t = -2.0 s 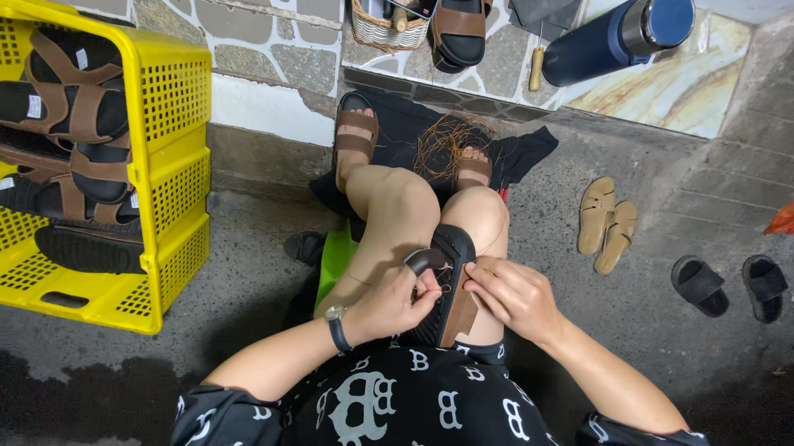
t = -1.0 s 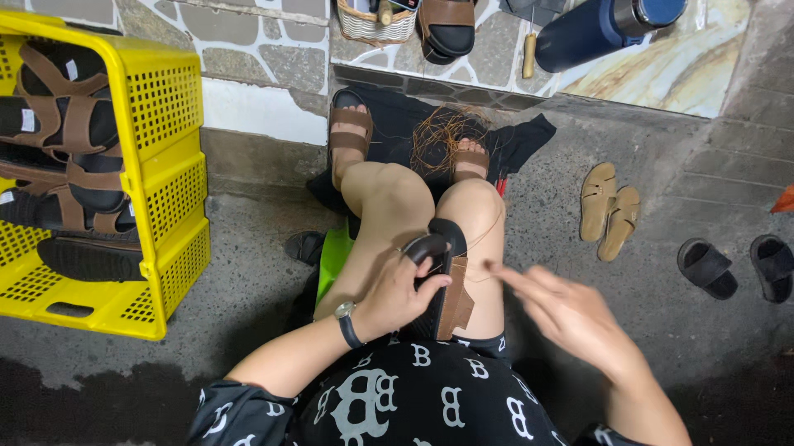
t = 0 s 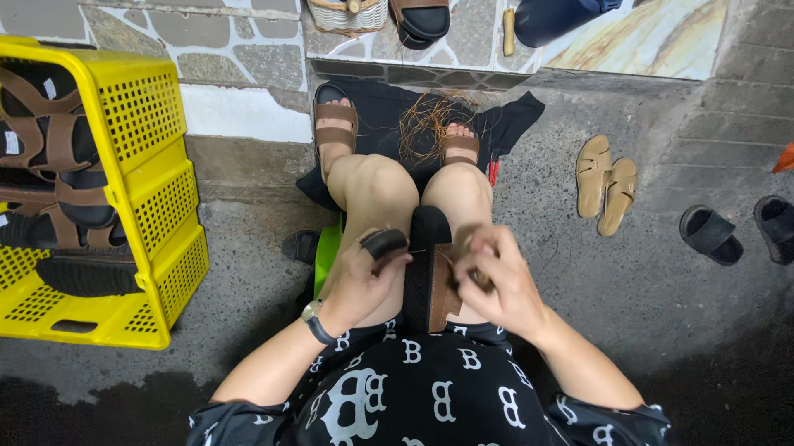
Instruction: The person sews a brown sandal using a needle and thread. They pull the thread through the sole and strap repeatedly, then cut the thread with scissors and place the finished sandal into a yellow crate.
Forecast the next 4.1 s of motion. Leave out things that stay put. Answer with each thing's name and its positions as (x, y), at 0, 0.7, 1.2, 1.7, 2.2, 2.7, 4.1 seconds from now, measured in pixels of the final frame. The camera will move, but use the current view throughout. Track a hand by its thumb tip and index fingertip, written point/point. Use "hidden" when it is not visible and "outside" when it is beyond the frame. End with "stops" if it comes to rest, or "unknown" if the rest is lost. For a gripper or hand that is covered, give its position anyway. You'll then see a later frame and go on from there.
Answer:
brown sandal with black sole: (431, 270) (431, 270) (431, 270) (431, 270) (444, 276) (449, 272) (424, 287)
wooden-handled sewing awl: (478, 280) (493, 314) (509, 294) hidden hidden hidden (528, 271)
red thread snips: (493, 172) (493, 172) (493, 172) (493, 172) (484, 172) (490, 220) (505, 247)
strand of orange-brown thread: (449, 258) (456, 284) (462, 279) (417, 243) (486, 241) (392, 205) (387, 239)
left hand: (411, 253)/(406, 247) (394, 266)/(414, 279) (422, 271)/(391, 256) (346, 188)/(340, 205) (457, 253)/(462, 231) (476, 268)/(472, 208) (367, 223)/(350, 195)
right hand: (458, 272)/(459, 270) (475, 312)/(468, 310) (485, 290)/(478, 294) (523, 215)/(522, 209) (480, 175)/(493, 171) (488, 211)/(490, 212) (490, 252)/(500, 234)

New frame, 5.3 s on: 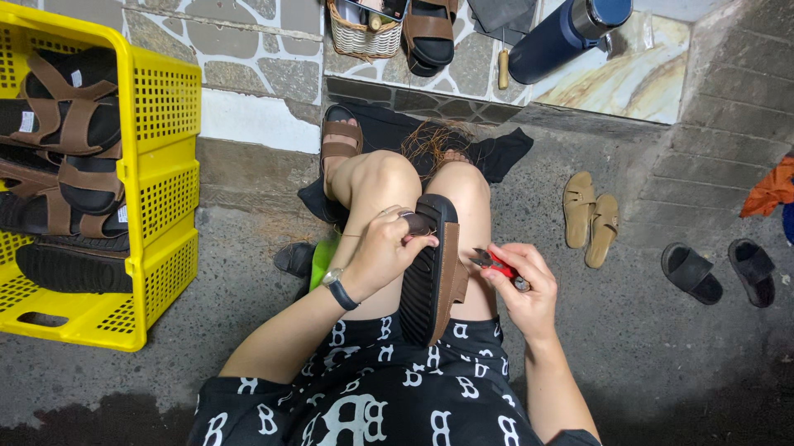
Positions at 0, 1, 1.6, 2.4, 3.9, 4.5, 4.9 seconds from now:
wooden-handled sewing awl: (520, 284) hidden hidden hidden (489, 305) (476, 333) hidden
red thread snips: (494, 263) (463, 238) (460, 230) (480, 236) hidden hidden hidden
strand of orange-brown thread: (416, 223) (393, 217) (392, 213) hidden hidden hidden hidden
left hand: (435, 238)/(427, 236) (445, 240)/(436, 232) (455, 239)/(429, 231) (367, 196)/(356, 174) (431, 361)/(418, 280) (425, 365)/(416, 280) (428, 362)/(416, 287)
right hand: (482, 271)/(493, 248) (472, 247)/(476, 233) (470, 240)/(471, 225) (475, 239)/(486, 241) (472, 297)/(468, 269) (452, 340)/(462, 294) (450, 368)/(435, 343)

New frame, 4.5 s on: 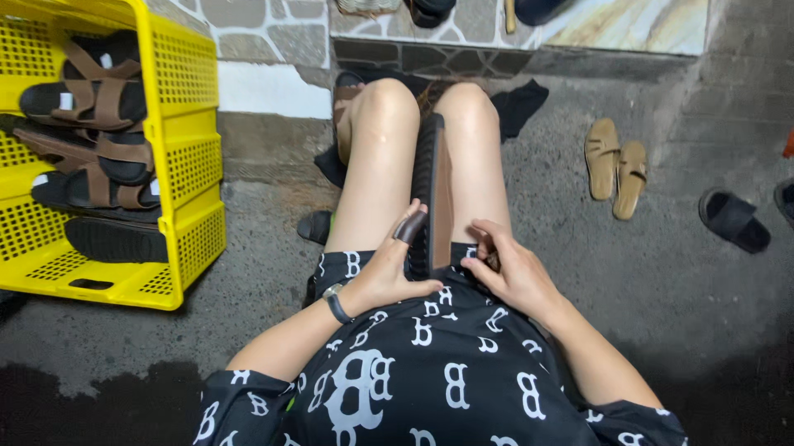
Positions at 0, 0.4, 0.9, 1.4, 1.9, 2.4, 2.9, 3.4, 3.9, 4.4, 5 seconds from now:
wooden-handled sewing awl: (491, 259) hidden hidden hidden (479, 277) stops
strand of orange-brown thread: hidden hidden hidden hidden hidden hidden hidden (466, 71) (431, 124) (294, 124) (400, 208)
left hand: (440, 289)/(426, 206) (442, 286)/(426, 212) (441, 292)/(432, 213) (443, 288)/(437, 213) (408, 205)/(390, 163) (409, 179)/(389, 149) (410, 179)/(394, 148) (410, 174)/(383, 141) (448, 158)/(435, 111) (37, 171)/outside (399, 228)/(392, 217)
right hand: (466, 264)/(474, 219) (465, 288)/(448, 266) (468, 283)/(454, 268) (452, 277)/(449, 265) (500, 183)/(486, 169) (448, 125)/(448, 115) (454, 117)/(443, 116) (485, 59)/(479, 61) (453, 146)/(428, 140) (514, 75)/(502, 76) (426, 211)/(405, 194)

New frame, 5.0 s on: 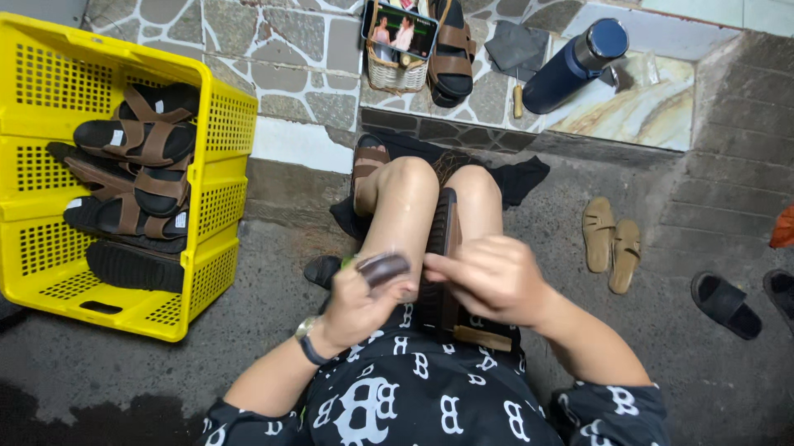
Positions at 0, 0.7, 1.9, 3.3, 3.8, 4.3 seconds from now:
wooden-handled sewing awl: (481, 338) (481, 338) (463, 308) hidden hidden hidden
strand of orange-brown thread: (419, 270) (459, 278) (424, 312) (555, 284) (546, 289) (550, 281)
left hand: (416, 287)/(410, 277) (256, 230)/(256, 227) (378, 308)/(398, 296) (434, 326)/(430, 316) (430, 326)/(434, 318) (441, 327)/(442, 321)
right hand: (443, 277)/(426, 260) (611, 315)/(614, 307) (460, 325)/(452, 317) (634, 289)/(618, 258) (636, 278)/(629, 252) (643, 267)/(633, 239)

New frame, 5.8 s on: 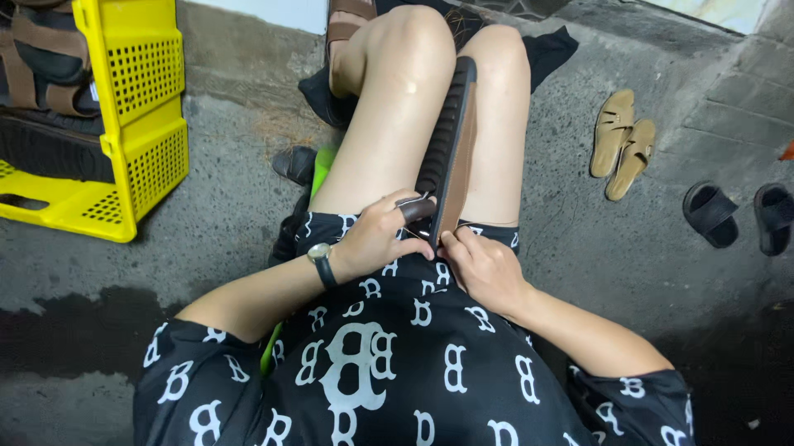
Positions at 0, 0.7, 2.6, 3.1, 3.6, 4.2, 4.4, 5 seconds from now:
brown sandal with black sole: (449, 151) (447, 161) (450, 169) (447, 156) stops
wooden-handled sewing awl: hidden hidden hidden (484, 264) (491, 270) (488, 260) (486, 257) (483, 247)
strand of orange-brown thread: (418, 211) (427, 233) (531, 257) (453, 257) (448, 252) (416, 229) (416, 229) (412, 219)
left hand: (438, 251)/(432, 208) (421, 239)/(419, 215) (448, 275)/(424, 240) (430, 252)/(398, 251) (409, 230)/(410, 241) (373, 190)/(358, 183) (412, 230)/(408, 177) (435, 249)/(439, 202)
right hand: (450, 252)/(440, 232) (452, 253)/(455, 235) (611, 266)/(586, 281) (468, 270)/(468, 235) (464, 264)/(457, 264) (472, 256)/(467, 238) (470, 256)/(457, 231) (477, 258)/(458, 237)

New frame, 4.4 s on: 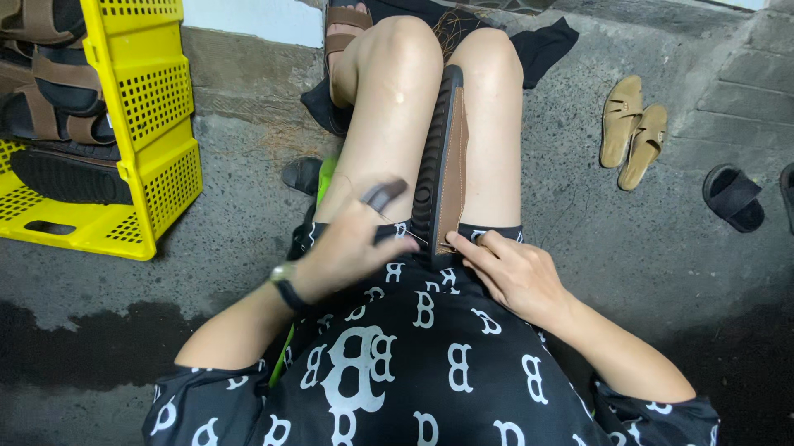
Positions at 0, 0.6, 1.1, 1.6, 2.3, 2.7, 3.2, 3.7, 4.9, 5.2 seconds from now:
strand of orange-brown thread: (416, 238) (413, 227) (409, 226) (407, 225) (432, 246) (423, 246) (458, 254) (502, 248) (453, 254) (459, 249)
left hand: (412, 239)/(405, 188) (437, 255)/(438, 209) (437, 258)/(433, 214) (439, 258)/(433, 217) (428, 255)/(429, 250) (419, 260)/(419, 223) (446, 255)/(452, 245) (453, 278)/(424, 268) (434, 257)/(410, 244) (414, 234)/(401, 224)
right hand: (471, 262)/(457, 238) (479, 262)/(460, 243) (449, 261)/(443, 241) (466, 260)/(450, 243) (452, 254)/(455, 246) (456, 263)/(447, 246) (502, 287)/(473, 262) (596, 230)/(583, 230) (462, 258)/(455, 255) (470, 258)/(463, 243)

